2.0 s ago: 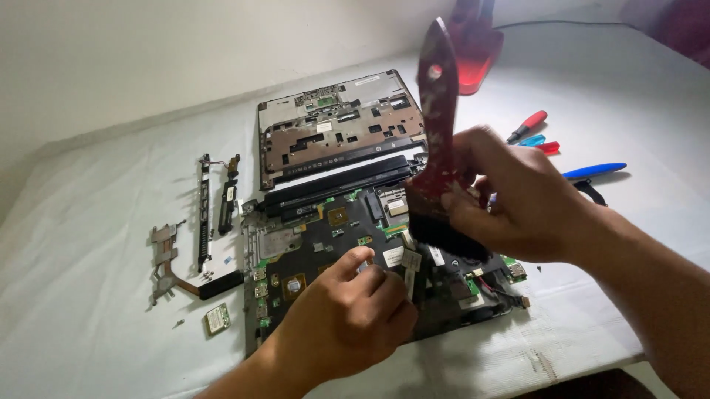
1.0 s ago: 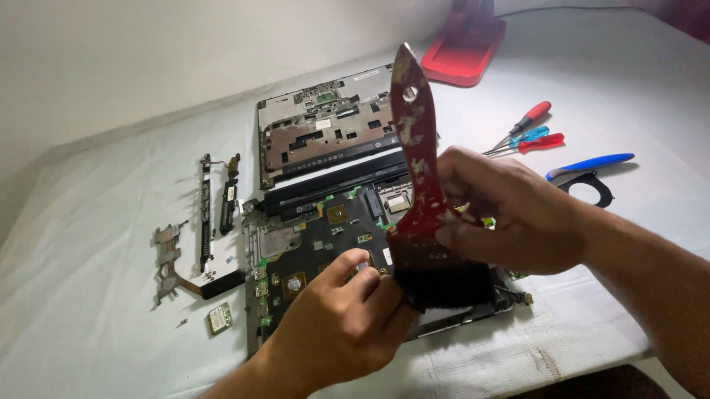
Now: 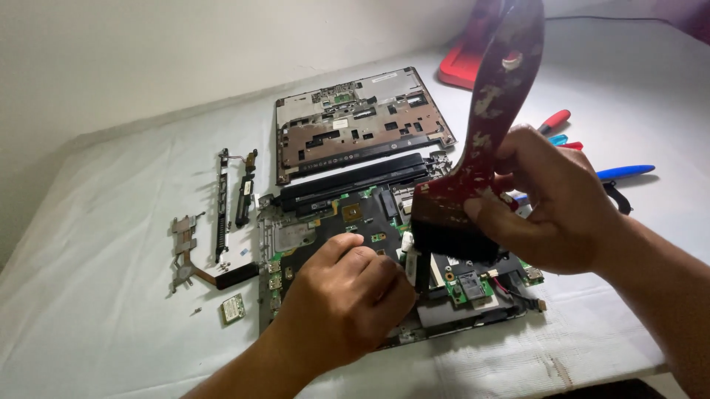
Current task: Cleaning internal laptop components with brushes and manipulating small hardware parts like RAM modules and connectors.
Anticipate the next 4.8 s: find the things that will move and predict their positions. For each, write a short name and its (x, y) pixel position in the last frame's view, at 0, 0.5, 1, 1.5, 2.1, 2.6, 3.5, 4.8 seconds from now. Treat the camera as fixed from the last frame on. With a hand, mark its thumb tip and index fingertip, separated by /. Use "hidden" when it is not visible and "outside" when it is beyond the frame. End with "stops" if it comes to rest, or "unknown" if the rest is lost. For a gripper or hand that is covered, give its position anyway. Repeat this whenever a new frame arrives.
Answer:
red-handled paintbrush: (481, 150) (486, 142) (487, 144) (502, 143) (510, 150) (522, 146) (490, 147) (493, 226)
green RAM module: (413, 266) (422, 280) hidden hidden (385, 231) (390, 240) (400, 258) (382, 235)
left hand: (389, 266)/(397, 289) (412, 282)/(415, 278) (399, 278)/(398, 242) (402, 286)/(413, 256) (389, 270)/(385, 266) (390, 276)/(387, 294) (397, 274)/(399, 286) (369, 235)/(377, 229)
right hand: (473, 200)/(474, 173) (470, 192)/(474, 162) (476, 192)/(478, 164) (477, 198)/(489, 153) (474, 206)/(482, 166) (478, 194)/(494, 153) (475, 199)/(483, 171) (449, 238)/(437, 208)

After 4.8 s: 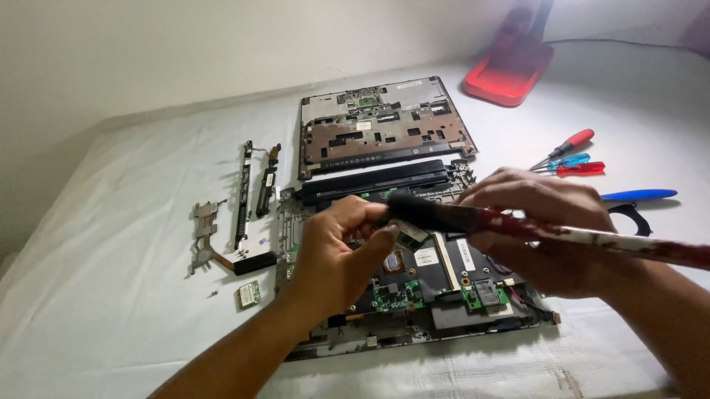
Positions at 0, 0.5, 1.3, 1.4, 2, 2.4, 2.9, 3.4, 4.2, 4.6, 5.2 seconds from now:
red-handled paintbrush: (521, 229) (510, 241) (476, 322) (477, 324) (497, 301) (514, 254) (514, 251) (505, 290) (532, 295) (530, 303) (529, 245)
green RAM module: (407, 232) (391, 219) (396, 201) (401, 205) (401, 205) (394, 208) (389, 201) (389, 193) hidden hidden (381, 218)
left hand: (396, 230)/(402, 227) (390, 233)/(394, 188) (372, 219)/(399, 185) (382, 217)/(402, 194) (384, 216)/(400, 198) (379, 214)/(391, 200) (374, 210)/(377, 187) (374, 216)/(393, 188) (395, 233)/(393, 246) (397, 240)/(391, 241) (393, 227)/(388, 235)
right hand: (477, 238)/(466, 209) (459, 238)/(459, 219) (426, 290)/(408, 272) (419, 296)/(404, 277) (435, 256)/(433, 248) (466, 216)/(463, 202) (468, 217)/(466, 199) (448, 243)/(442, 222) (455, 268)/(450, 245) (454, 276)/(446, 253) (471, 234)/(462, 224)

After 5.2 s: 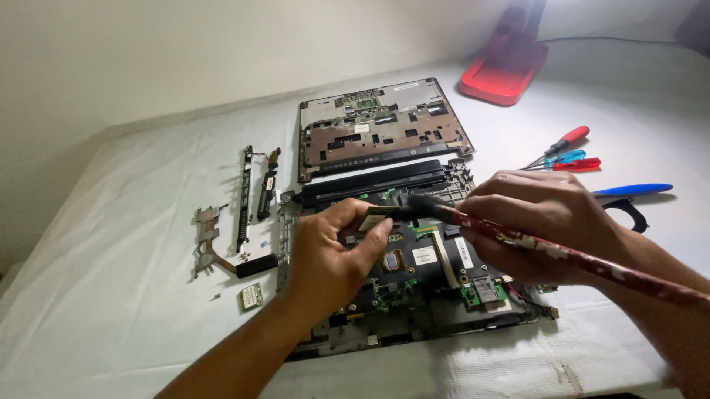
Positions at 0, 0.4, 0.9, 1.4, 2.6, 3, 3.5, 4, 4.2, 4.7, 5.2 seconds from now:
red-handled paintbrush: (521, 239) (524, 230) (516, 233) (533, 223) (518, 235) (516, 234) (517, 241) (519, 237) (519, 235) stops
green RAM module: (377, 217) (385, 218) (387, 228) (379, 237) (373, 233) (376, 218) (375, 211) (378, 209) (373, 207) (369, 201) (391, 222)
left hand: (390, 225)/(385, 233) (383, 234)/(386, 222) (391, 246)/(380, 232) (381, 242)/(379, 231) (396, 236)/(392, 223) (397, 234)/(390, 234) (389, 227)/(387, 231) (384, 222)/(381, 233) (377, 218)/(364, 239) (374, 215)/(382, 218) (396, 241)/(401, 255)
right hand: (465, 230)/(456, 220) (466, 213)/(462, 214) (455, 215)/(454, 214) (468, 228)/(462, 212) (456, 229)/(455, 216) (456, 237)/(449, 215) (454, 239)/(450, 235) (456, 241)/(450, 242) (454, 239)/(450, 234) (454, 233)/(452, 227) (459, 224)/(461, 206)

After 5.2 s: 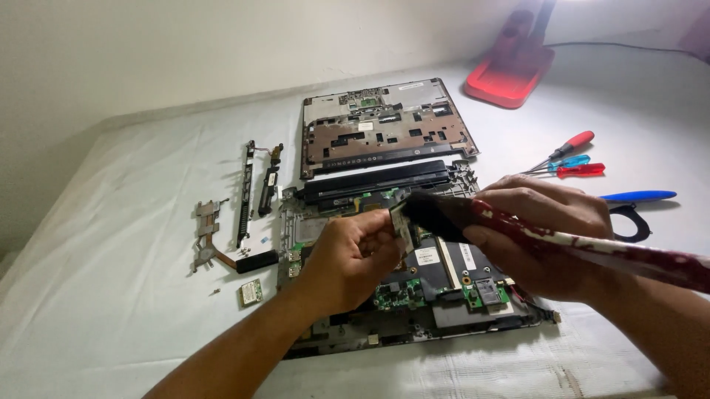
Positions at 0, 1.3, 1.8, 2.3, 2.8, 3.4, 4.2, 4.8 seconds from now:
red-handled paintbrush: (535, 234) (538, 244) (544, 230) (548, 215) (536, 231) (496, 231) (505, 218) (466, 193)
green RAM module: (399, 222) (393, 218) (399, 226) (397, 229) (396, 231) (386, 213) (367, 209) (356, 191)
left hand: (404, 241)/(408, 255) (401, 225)/(383, 256) (393, 234)/(397, 223) (392, 232)/(397, 225) (404, 233)/(399, 224) (394, 218)/(392, 209) (375, 214)/(372, 205) (356, 206)/(360, 187)
right hand: (470, 225)/(472, 207) (477, 235)/(475, 210) (485, 213)/(481, 195) (488, 203)/(489, 176) (474, 224)/(470, 195) (432, 230)/(431, 200) (462, 276)/(443, 237) (441, 229)/(434, 216)

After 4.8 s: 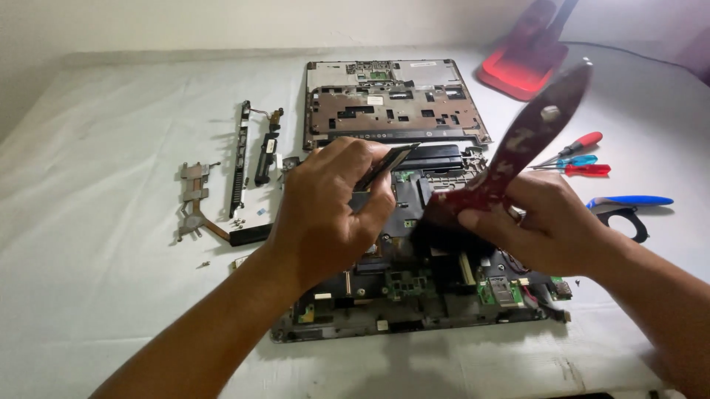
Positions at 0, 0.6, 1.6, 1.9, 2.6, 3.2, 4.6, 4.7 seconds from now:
red-handled paintbrush: (497, 180) (530, 194) (566, 173) (569, 228) (562, 240) (539, 215) (426, 253) (430, 238)
green RAM module: (386, 165) (423, 213) (435, 283) (429, 284) (432, 281) (434, 281) (265, 232) (221, 246)
left hand: (385, 182)/(389, 161) (415, 223)/(425, 207) (409, 298)/(411, 292) (411, 302)/(408, 297) (412, 299)/(414, 288) (418, 295)/(417, 289) (270, 238)/(277, 224) (221, 255)/(218, 260)
right hand: (466, 215)/(458, 200) (501, 242)/(477, 231) (557, 183)/(591, 190) (585, 265)/(586, 278) (560, 269)/(583, 273) (538, 217)/(547, 219) (435, 243)/(404, 219) (429, 247)/(406, 212)

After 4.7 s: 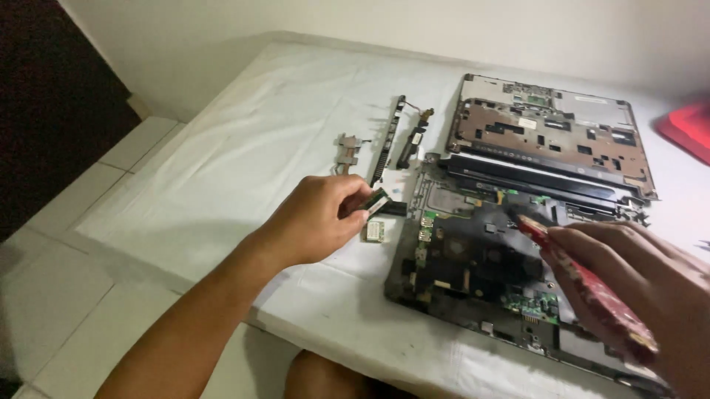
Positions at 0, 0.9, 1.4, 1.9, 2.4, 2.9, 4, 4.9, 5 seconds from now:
red-handled paintbrush: (566, 264) (619, 221) (627, 228) (635, 229) (635, 229) (634, 227) (598, 286) (500, 273) (486, 263)
green RAM module: (374, 204) (331, 232) (336, 236) (338, 231) (342, 231) (343, 231) (336, 221) stops
left hand: (361, 213)/(358, 216) (334, 246)/(342, 219) (333, 247)/(342, 225) (333, 236)/(345, 221) (357, 245)/(362, 224) (361, 242)/(367, 224) (423, 314)/(417, 257) (428, 313)/(415, 255) (423, 311)/(411, 258)
right hand: (561, 272)/(549, 231) (593, 235)/(593, 211) (601, 240)/(600, 221) (601, 239)/(599, 220) (597, 241)/(599, 228) (597, 241)/(602, 235) (576, 291)/(582, 264) (487, 299)/(469, 284) (474, 280)/(458, 259)

